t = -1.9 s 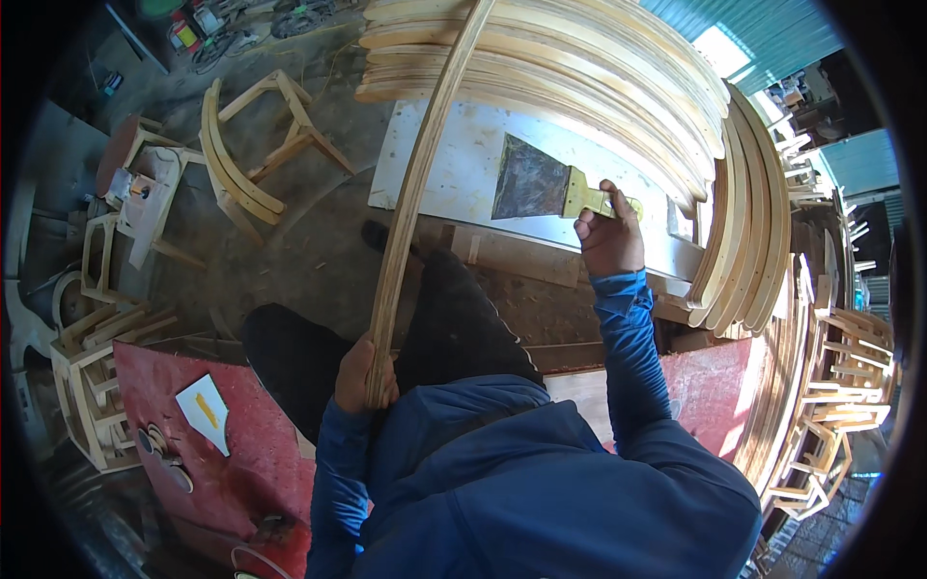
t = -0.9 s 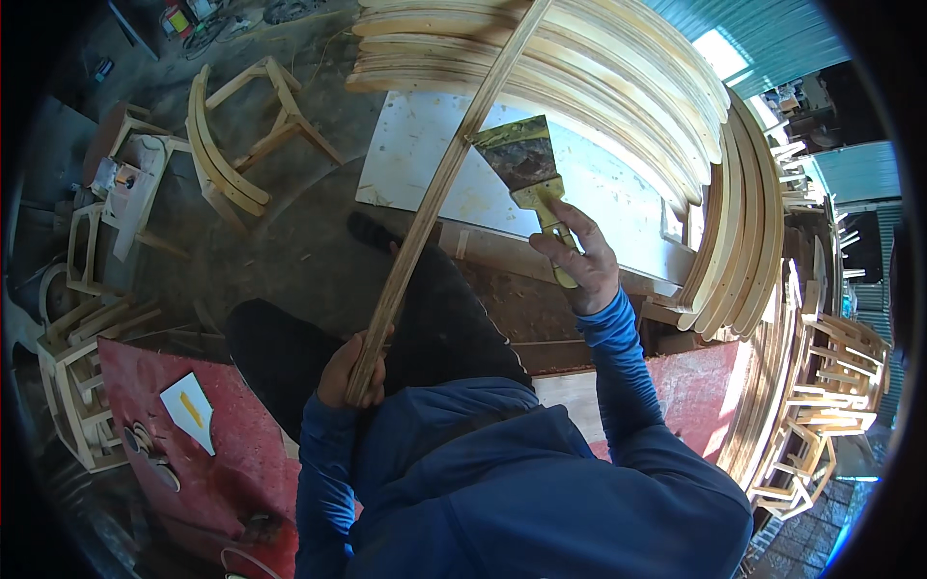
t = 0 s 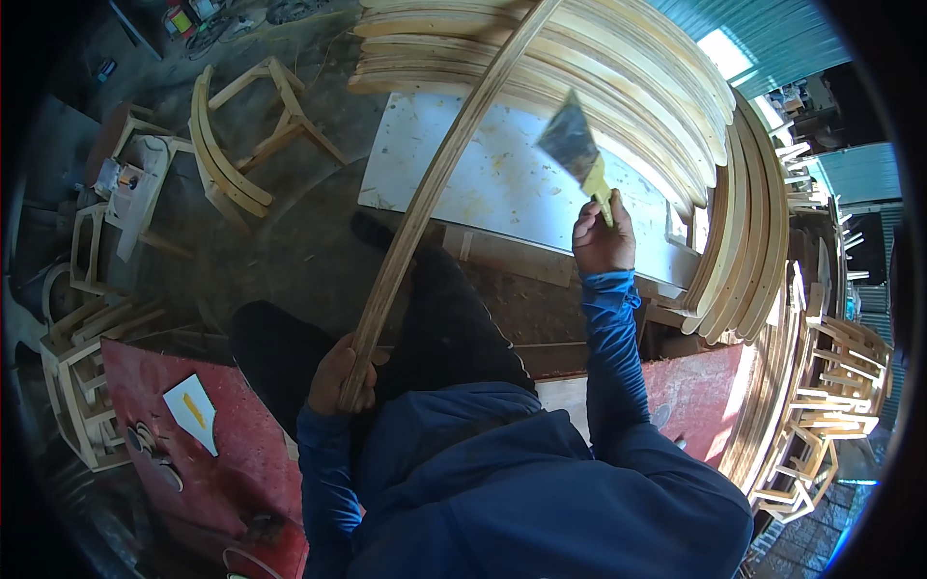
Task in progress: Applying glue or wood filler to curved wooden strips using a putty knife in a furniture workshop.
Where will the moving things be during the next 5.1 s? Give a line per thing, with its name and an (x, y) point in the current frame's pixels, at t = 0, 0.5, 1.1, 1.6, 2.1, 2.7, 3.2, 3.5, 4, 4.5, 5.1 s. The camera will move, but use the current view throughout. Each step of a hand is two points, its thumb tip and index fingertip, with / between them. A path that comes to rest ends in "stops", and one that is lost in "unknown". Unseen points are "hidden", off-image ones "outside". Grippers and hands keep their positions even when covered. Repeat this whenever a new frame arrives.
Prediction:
putty knife with yellow handle: (589, 169) (619, 152) (528, 133) (519, 152) (548, 178) (632, 119) (575, 129) (567, 117) (490, 199) (503, 191) (531, 156)
right hand: (619, 200)/(610, 190) (631, 199)/(622, 181) (542, 153)/(527, 152) (530, 166)/(531, 161) (558, 188)/(561, 190) (662, 162)/(665, 146) (633, 127)/(620, 122) (617, 116)/(609, 107) (491, 262)/(473, 229) (521, 234)/(506, 214) (549, 190)/(539, 166)

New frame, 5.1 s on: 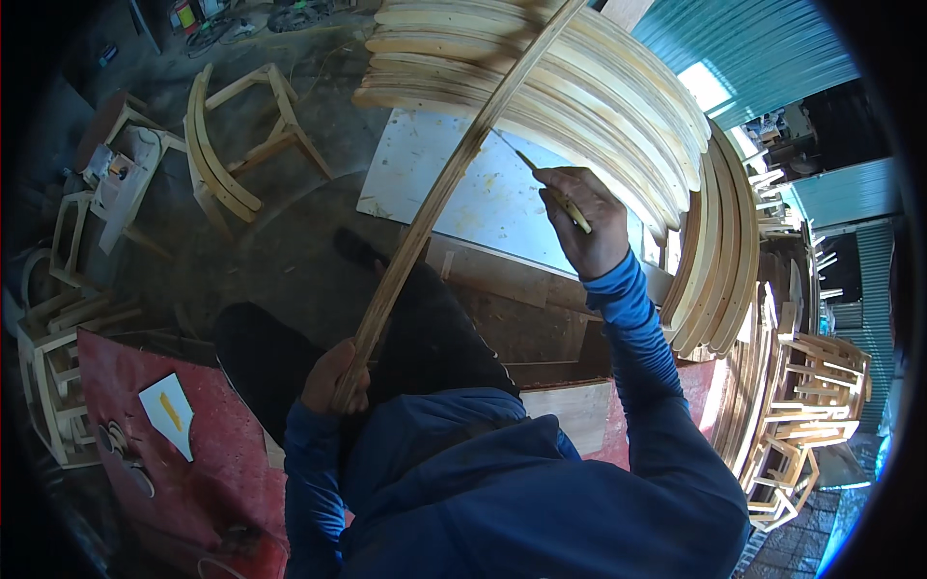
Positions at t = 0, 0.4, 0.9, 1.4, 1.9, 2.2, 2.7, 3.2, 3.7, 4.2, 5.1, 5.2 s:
long curved wooden strip: (440, 193) (439, 193) (439, 193) (439, 194) (437, 195) (443, 191) (441, 190) (439, 191) (429, 208) (428, 212) (431, 200) (434, 197)
putty knife with yellow handle: (533, 169) (513, 174) (504, 201) (484, 217) (504, 219) (580, 144) (499, 192) (542, 184) (504, 233) (446, 300) (459, 236) (448, 265)
right hand: (546, 200)/(540, 178) (531, 204)/(520, 184) (516, 246)/(498, 223) (504, 254)/(486, 232) (531, 234)/(526, 213) (619, 142)/(607, 135) (538, 169)/(526, 166) (593, 180)/(580, 170) (509, 253)/(506, 229) (465, 354)/(441, 330) (474, 292)/(454, 266) (459, 319)/(435, 295)

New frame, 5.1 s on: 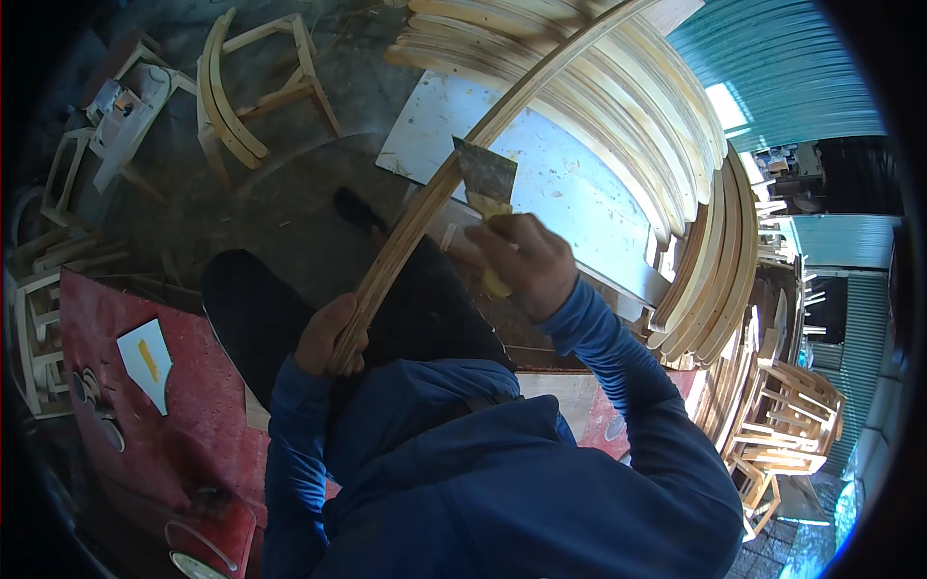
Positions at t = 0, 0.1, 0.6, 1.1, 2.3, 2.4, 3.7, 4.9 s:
long curved wooden strip: (458, 165) (461, 162) (467, 155) (468, 154) (452, 156) (454, 154) (449, 180) (435, 202)
putty knife with yellow handle: (490, 203) (472, 230) (481, 222) (552, 126) (562, 152) (568, 143) (508, 244) (420, 356)
left hand: (345, 295)/(367, 315) (345, 296)/(367, 316) (346, 295)/(366, 313) (345, 296)/(365, 314) (355, 302)/(369, 300) stops
right hand: (495, 262)/(481, 232) (475, 287)/(455, 260) (492, 276)/(473, 245) (557, 164)/(549, 140) (610, 138)/(596, 138) (626, 119)/(608, 123) (553, 254)/(546, 229) (476, 403)/(440, 393)

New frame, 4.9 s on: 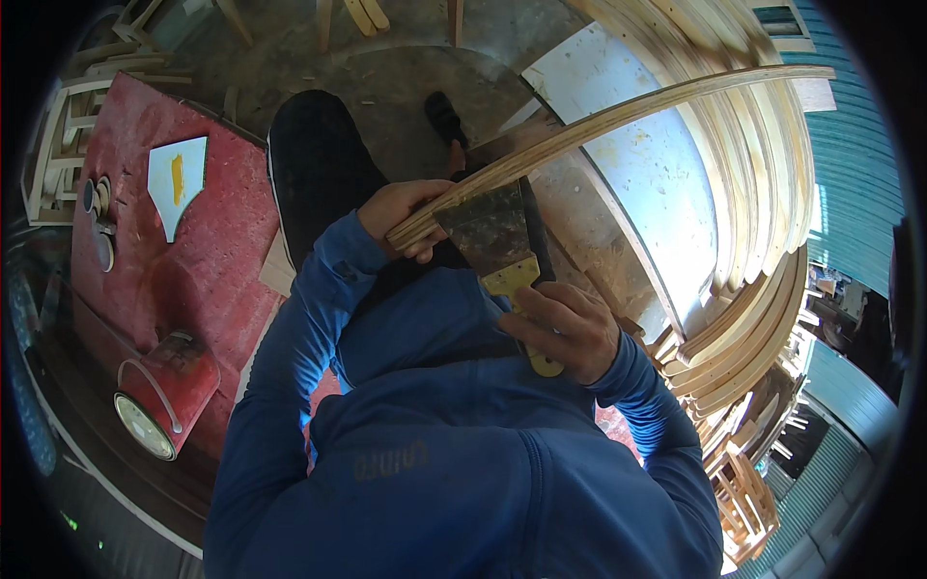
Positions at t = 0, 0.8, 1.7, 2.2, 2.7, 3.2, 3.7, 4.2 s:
long curved wooden strip: (577, 135) (578, 135) (600, 124) (618, 113) (647, 100) (582, 102) (554, 104) (537, 119)
putty knife with yellow handle: (508, 271) (520, 260) (697, 129) (580, 185) (732, 158) (706, 197) (682, 194) (690, 101)
left hand: (438, 188)/(467, 194) (443, 185)/(470, 201) (440, 183)/(464, 204) (442, 182)/(466, 199) (437, 196)/(455, 199) (289, 246)/(319, 253) (275, 255)/(306, 258) (285, 258)/(315, 268)
right hand: (540, 344)/(515, 317) (542, 338)/(521, 307) (737, 127)/(732, 120) (569, 241)/(566, 204) (746, 182)/(744, 168) (727, 227)/(722, 217) (708, 220)/(701, 210) (695, 148)/(710, 137)

